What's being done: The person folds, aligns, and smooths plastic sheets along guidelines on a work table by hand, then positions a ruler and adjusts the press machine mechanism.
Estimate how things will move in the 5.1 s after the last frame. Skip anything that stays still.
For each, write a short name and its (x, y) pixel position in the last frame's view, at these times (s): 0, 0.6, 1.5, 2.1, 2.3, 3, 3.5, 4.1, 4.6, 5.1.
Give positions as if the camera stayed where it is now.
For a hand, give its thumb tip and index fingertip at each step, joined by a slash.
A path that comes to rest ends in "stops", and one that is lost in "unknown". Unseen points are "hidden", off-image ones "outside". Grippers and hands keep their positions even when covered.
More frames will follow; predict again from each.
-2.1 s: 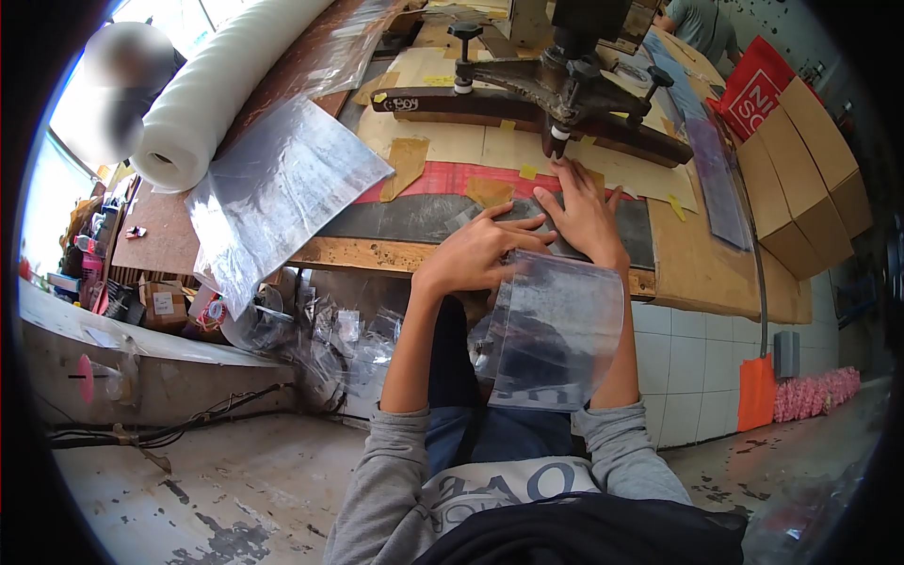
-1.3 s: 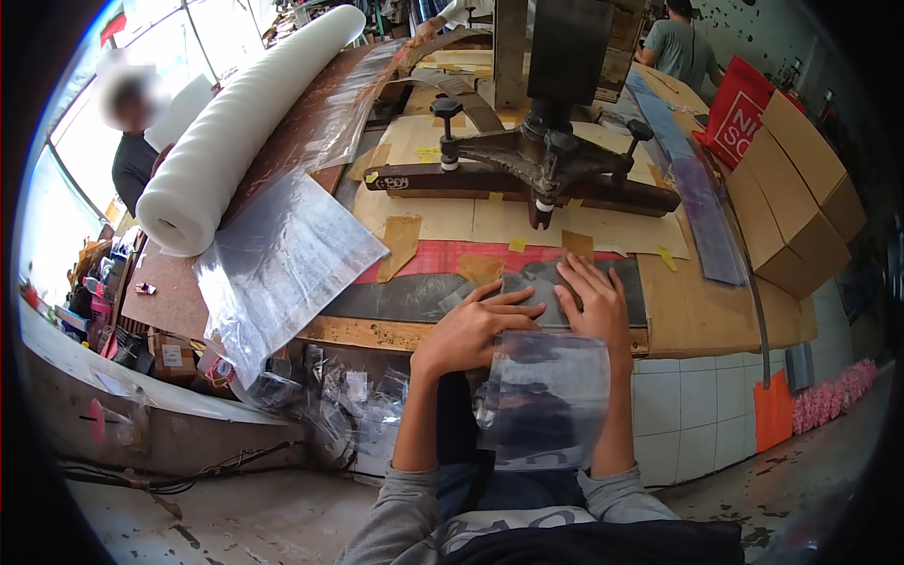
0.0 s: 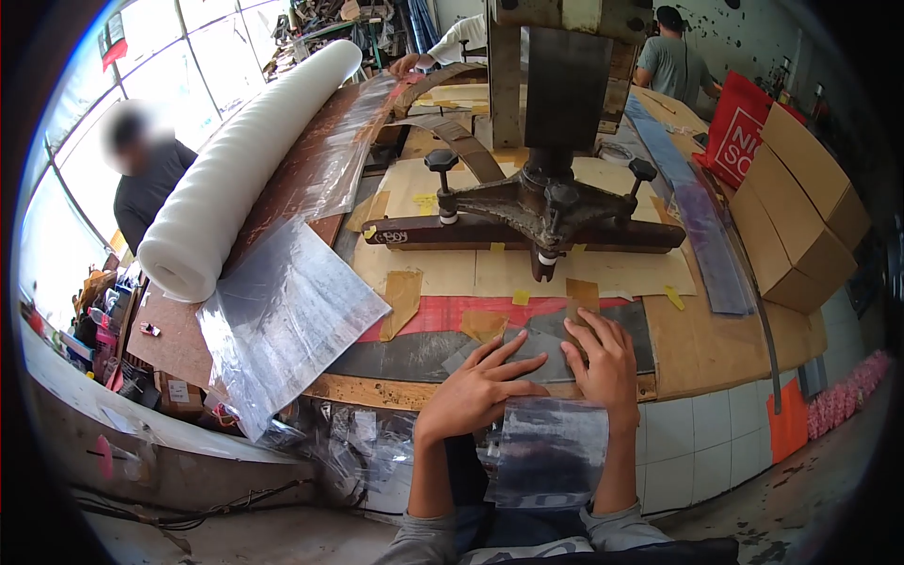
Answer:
stack of clear plastic sheets: (551, 446) (550, 449) (549, 447) (549, 447) (548, 447) (515, 472) (506, 478) (495, 486) (499, 484) (507, 476)
left hand: (502, 397)/(540, 391) (501, 402)/(539, 395) (504, 400)/(538, 391) (504, 400)/(540, 389) (503, 400)/(542, 391) (498, 418)/(535, 417) (512, 430)/(530, 426) (504, 448)/(526, 442) (508, 447)/(528, 440) (513, 436)/(531, 423)

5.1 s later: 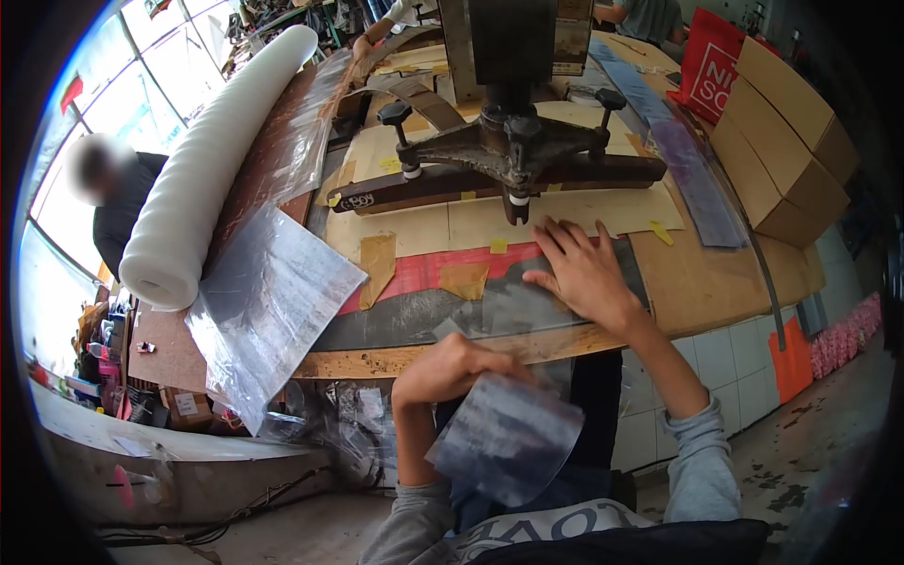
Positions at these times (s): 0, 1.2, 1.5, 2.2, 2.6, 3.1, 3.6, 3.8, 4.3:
stack of clear plastic sheets: (506, 435) (563, 401) (564, 400) (558, 389) (558, 384) (559, 383) (548, 391) (544, 402) (541, 402)
left hand: (506, 391)/(524, 376) (519, 354)/(553, 341) (516, 353)/(548, 334) (510, 346)/(535, 326) (516, 340)/(529, 319) (502, 331)/(531, 316) (516, 341)/(535, 327) (514, 361)/(527, 342) (514, 344)/(529, 334)
right hand: (527, 279)/(540, 228) (523, 242)/(532, 220) (524, 232)/(531, 217) (526, 232)/(530, 208) (525, 230)/(529, 207) (543, 273)/(547, 241) (532, 276)/(542, 242) (533, 281)/(546, 253) (530, 285)/(529, 252)

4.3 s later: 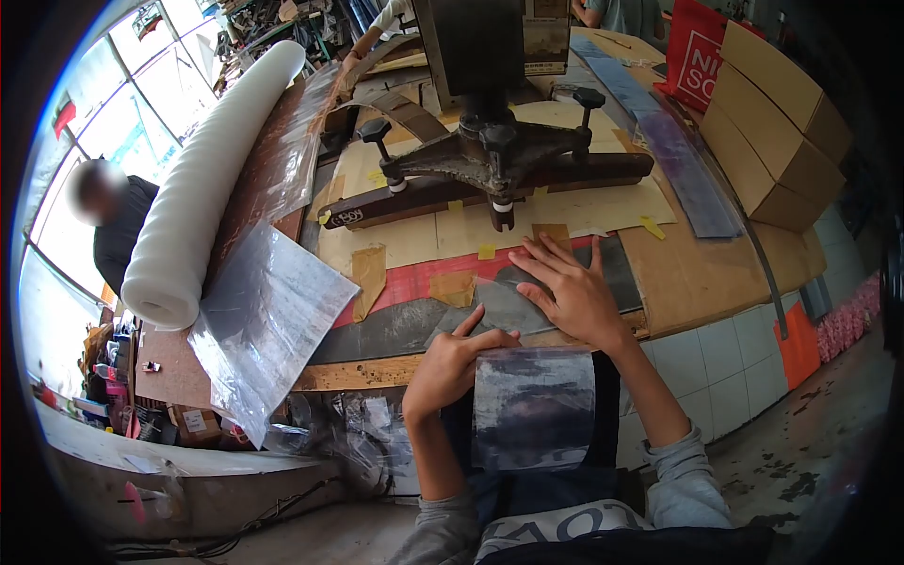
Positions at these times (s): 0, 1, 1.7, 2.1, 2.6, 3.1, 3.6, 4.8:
stack of clear plastic sheets: (534, 405) (537, 401) (538, 395) (536, 390) (534, 386) stops
right hand: (518, 290)/(517, 256) (507, 274)/(514, 236) (506, 266)/(510, 231) (506, 261)/(511, 231) stops

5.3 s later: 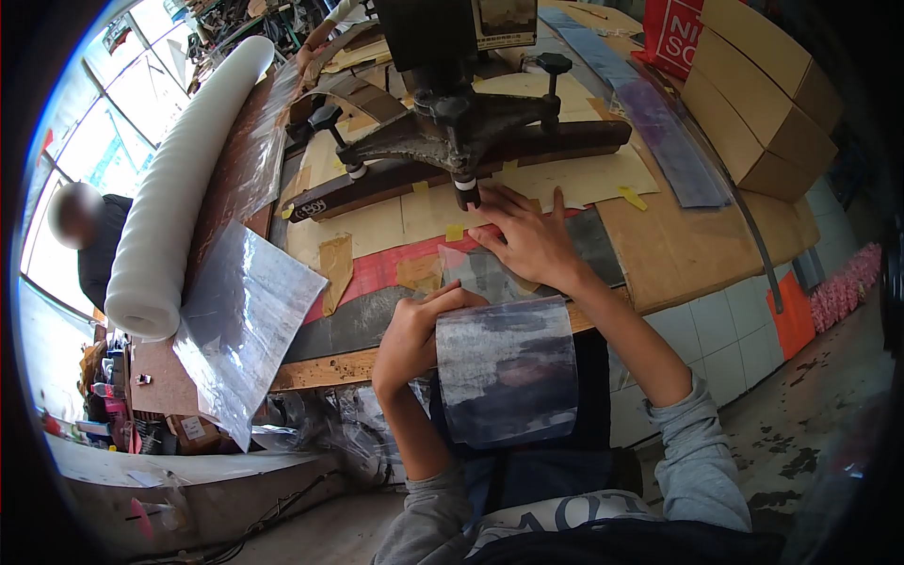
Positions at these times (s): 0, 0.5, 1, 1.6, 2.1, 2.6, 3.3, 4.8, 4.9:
left hand: (472, 326)/(478, 308) (474, 330)/(478, 307) (473, 323)/(474, 306) (465, 327)/(479, 308) (469, 326)/(478, 310) (465, 326)/(478, 311) (457, 332)/(477, 311) stops

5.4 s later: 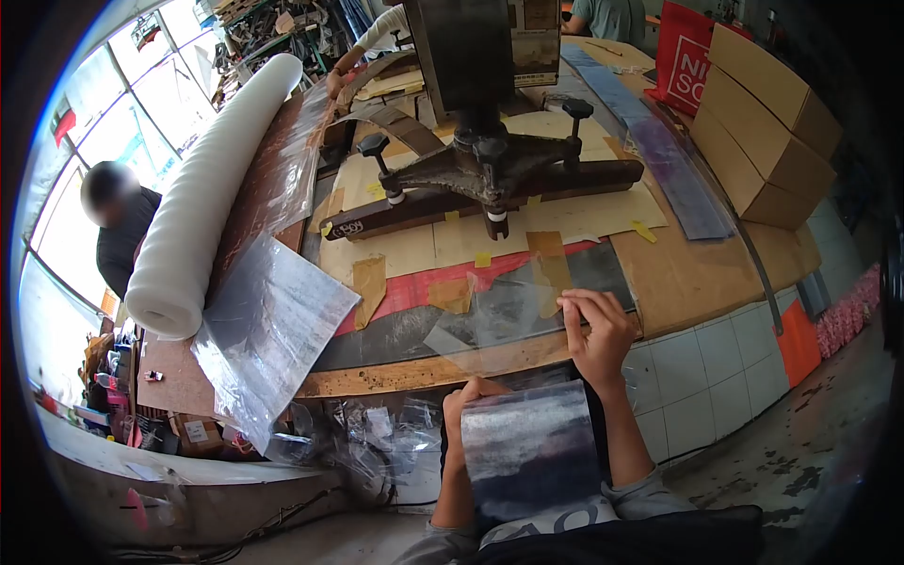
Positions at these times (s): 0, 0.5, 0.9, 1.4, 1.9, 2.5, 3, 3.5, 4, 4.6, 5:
stack of clear plastic sheets: (528, 444) (464, 482) (460, 479) (510, 474) (490, 480) (495, 480) (498, 478) (498, 481) (502, 479) (505, 478) (507, 469)
left hand: (499, 402)/(493, 391) (462, 453)/(465, 446) (462, 437)/(467, 430) (511, 449)/(513, 445) (479, 440)/(494, 453) (488, 440)/(497, 450) (486, 438)/(502, 450) (488, 440)/(504, 454) (490, 439)/(507, 454) (498, 435)/(511, 446) (507, 431)/(513, 436)
right hand: (566, 301)/(567, 299) (531, 338)/(543, 310) (518, 364)/(529, 344) (522, 381)/(530, 362) (529, 317)/(522, 298) (572, 322)/(582, 296) (627, 339)/(613, 331) (788, 435)/(703, 520) (784, 458)/(693, 509) (445, 327)/(478, 270) (476, 294)/(516, 250)

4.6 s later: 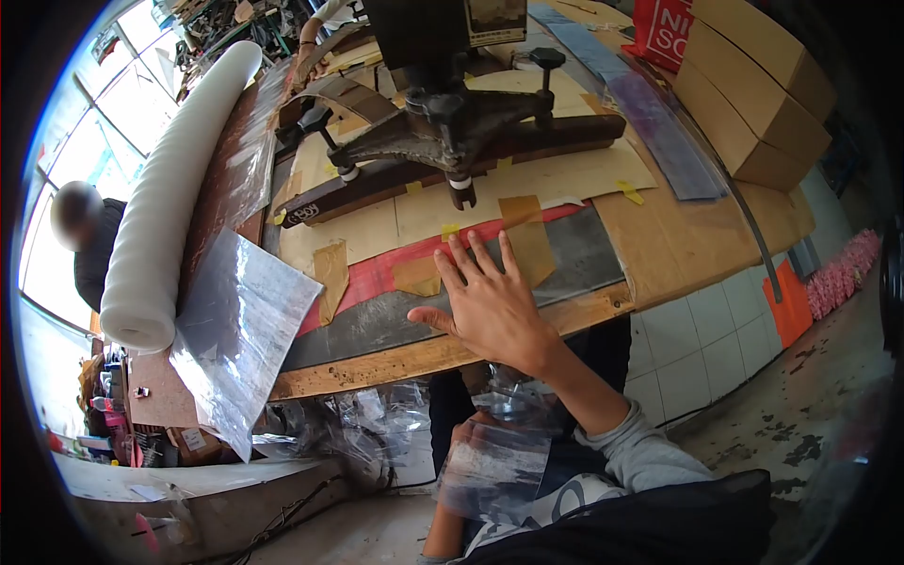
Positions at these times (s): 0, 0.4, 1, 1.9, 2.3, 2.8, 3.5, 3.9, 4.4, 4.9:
stack of clear plastic sheets: (494, 468) (496, 458) (498, 463) (505, 454) (504, 490) (497, 509) (493, 496) (446, 499) (414, 511) (624, 344)
left hand: (483, 423)/(499, 432) (493, 417)/(500, 420) (500, 424)/(503, 427) (502, 410)/(507, 409) (497, 450)/(516, 452) (476, 478)/(495, 480) (469, 459)/(487, 469) (419, 483)/(433, 459) (382, 491)/(380, 463) (474, 452)/(468, 413)
right hand: (411, 315)/(445, 245) (442, 275)/(485, 220) (494, 260)/(540, 208) (514, 238)/(545, 196) (620, 204)/(585, 203) (582, 400)/(556, 427) (557, 397)/(537, 407) (536, 480)/(509, 411) (484, 506)/(474, 459) (650, 381)/(660, 322)

